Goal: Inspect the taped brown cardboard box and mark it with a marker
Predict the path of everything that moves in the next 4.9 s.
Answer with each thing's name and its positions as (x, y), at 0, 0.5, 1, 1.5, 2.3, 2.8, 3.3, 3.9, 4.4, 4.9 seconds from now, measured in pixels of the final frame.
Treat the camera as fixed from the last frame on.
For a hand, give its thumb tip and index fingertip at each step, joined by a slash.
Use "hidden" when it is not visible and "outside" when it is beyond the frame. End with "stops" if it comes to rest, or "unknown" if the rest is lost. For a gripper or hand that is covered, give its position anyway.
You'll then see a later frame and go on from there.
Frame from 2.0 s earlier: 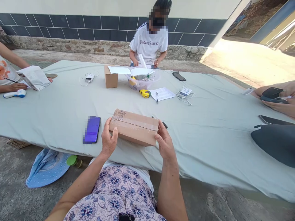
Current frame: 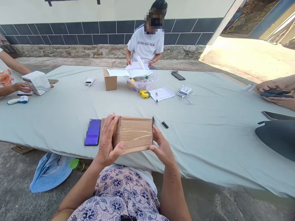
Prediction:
taped brown cardboard box: (130, 134) (143, 125) (134, 125) (134, 130) (137, 115) (137, 115) (136, 117) (136, 126) (129, 123) (129, 119)
left hand: (122, 141)/(118, 117) (127, 144)/(130, 129) (132, 137)/(122, 130) (125, 134)/(124, 129) (129, 116)/(129, 114) (124, 116)/(128, 116) (127, 117)/(124, 111) (133, 127)/(125, 119) (122, 122)/(117, 119) (119, 123)/(115, 124)
right hand: (149, 144)/(150, 123) (156, 139)/(161, 126) (136, 138)/(146, 131) (144, 137)/(146, 130) (124, 128)/(122, 128) (118, 137)/(116, 141) (147, 128)/(147, 126) (145, 132)/(151, 126) (145, 131)/(145, 124) (145, 129)/(144, 124)

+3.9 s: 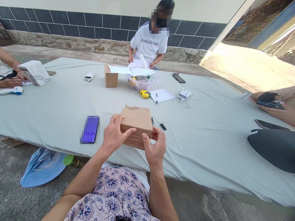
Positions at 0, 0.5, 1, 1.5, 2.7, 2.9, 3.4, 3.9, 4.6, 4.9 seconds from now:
taped brown cardboard box: (136, 126) (129, 122) (129, 118) (132, 121) (135, 133) (132, 131) stops
black marker pen: (153, 122) (153, 122) (153, 122) hidden hidden hidden (151, 125) (166, 130) (166, 152) (175, 143)
left hand: (132, 127)/(124, 118) (121, 121)/(116, 118) (118, 122)/(113, 122) (125, 126)/(120, 123) (130, 128)/(122, 121) (128, 127)/(118, 110) stops
right hand: (145, 132)/(151, 127) (144, 132)/(145, 125) (145, 130)/(143, 124) (142, 130)/(145, 125) (147, 131)/(150, 120) (150, 129)/(148, 119) (150, 133)/(148, 130) (166, 132)/(170, 133) (167, 153)/(170, 149) (173, 148)/(177, 145)

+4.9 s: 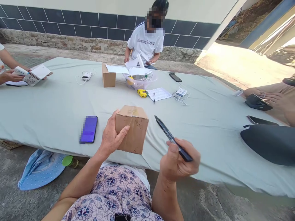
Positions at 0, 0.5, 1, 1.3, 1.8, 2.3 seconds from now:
taped brown cardboard box: (132, 129) (130, 128) (132, 127) (132, 126) (137, 121) (135, 118)
black marker pen: (173, 139) (163, 123) (151, 127) (153, 124) stops
left hand: (127, 125)/(118, 110) (125, 124)/(116, 109) (127, 124)/(118, 109) (128, 123)/(118, 109) (129, 124)/(124, 112) (83, 121)/(82, 122)
right hand: (172, 145)/(176, 142) (162, 128)/(162, 124) (148, 132)/(148, 129) (147, 133)/(152, 120) (138, 130)/(146, 118) (138, 127)/(144, 118)

